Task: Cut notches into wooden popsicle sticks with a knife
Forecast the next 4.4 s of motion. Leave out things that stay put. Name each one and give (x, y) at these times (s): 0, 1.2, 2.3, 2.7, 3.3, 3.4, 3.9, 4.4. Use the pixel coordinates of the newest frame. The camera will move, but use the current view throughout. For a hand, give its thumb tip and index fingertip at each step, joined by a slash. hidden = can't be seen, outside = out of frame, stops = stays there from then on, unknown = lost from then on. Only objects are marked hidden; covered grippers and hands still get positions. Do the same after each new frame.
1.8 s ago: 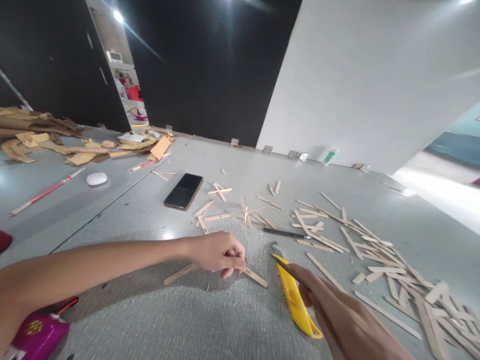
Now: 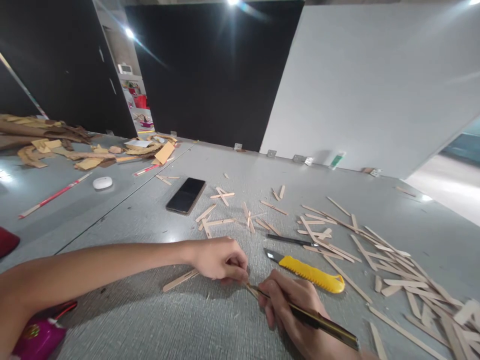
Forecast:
slim gold and black craft knife: (311, 319) (313, 315) (306, 305) (306, 333) (305, 338) (296, 354) outside (295, 352)
notched wooden popsicle stick: (252, 290) (249, 289) (247, 289) (247, 289) (246, 290) (244, 287) stops
right hand: (265, 281)/(267, 311) (263, 277)/(266, 308) (257, 275)/(260, 306) (255, 290)/(264, 314) (251, 294)/(264, 313) (248, 299)/(264, 317) (249, 303)/(263, 323) (250, 295)/(259, 320)

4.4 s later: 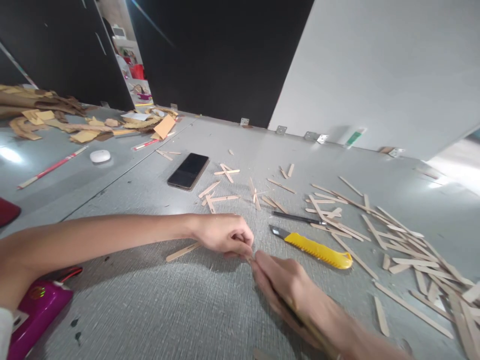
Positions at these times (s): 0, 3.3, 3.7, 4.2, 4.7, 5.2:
slim gold and black craft knife: (301, 322) hidden hidden (312, 286) (311, 284) (308, 281)
notched wooden popsicle stick: (250, 260) (331, 257) (314, 245) (263, 216) (264, 217) (269, 231)
left hand: (254, 258)/(239, 259) (312, 269)/(286, 297) (301, 253)/(292, 274) (261, 217)/(249, 233) (256, 220)/(255, 231) (265, 225)/(251, 241)

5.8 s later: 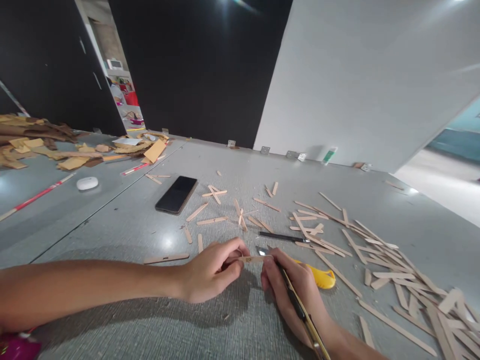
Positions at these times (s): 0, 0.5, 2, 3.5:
slim gold and black craft knife: (300, 308) (303, 251) (276, 294) (282, 287)
notched wooden popsicle stick: (253, 259) (256, 249) (263, 276) (259, 264)
left hand: (247, 264)/(246, 269) (249, 255)/(246, 277) (252, 280)/(236, 295) (252, 272)/(239, 298)
right hand: (263, 257)/(268, 283) (306, 240)/(294, 226) (290, 315)/(269, 293) (293, 308)/(274, 289)

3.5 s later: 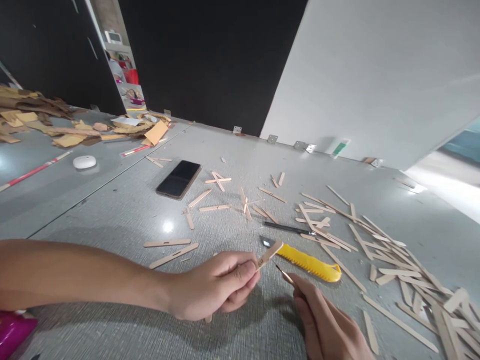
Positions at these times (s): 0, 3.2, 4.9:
slim gold and black craft knife: (289, 279) (344, 272) (344, 272)
notched wooden popsicle stick: (269, 255) (251, 287) (248, 282)
left hand: (260, 263)/(245, 288) (253, 302)/(222, 309) (254, 320)/(267, 278)
right hand: (300, 301)/(280, 280) (346, 265)/(331, 254) unknown

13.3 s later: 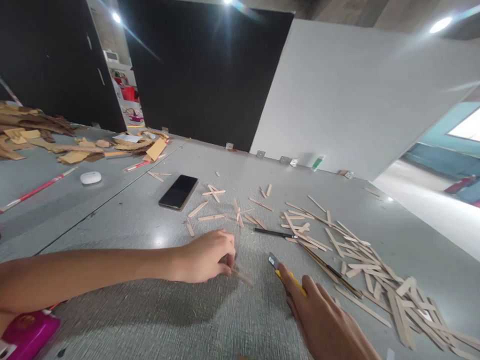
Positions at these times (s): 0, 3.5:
notched wooden popsicle stick: (242, 275) (273, 266)
left hand: (233, 276)/(228, 273) (235, 278)/(267, 242)

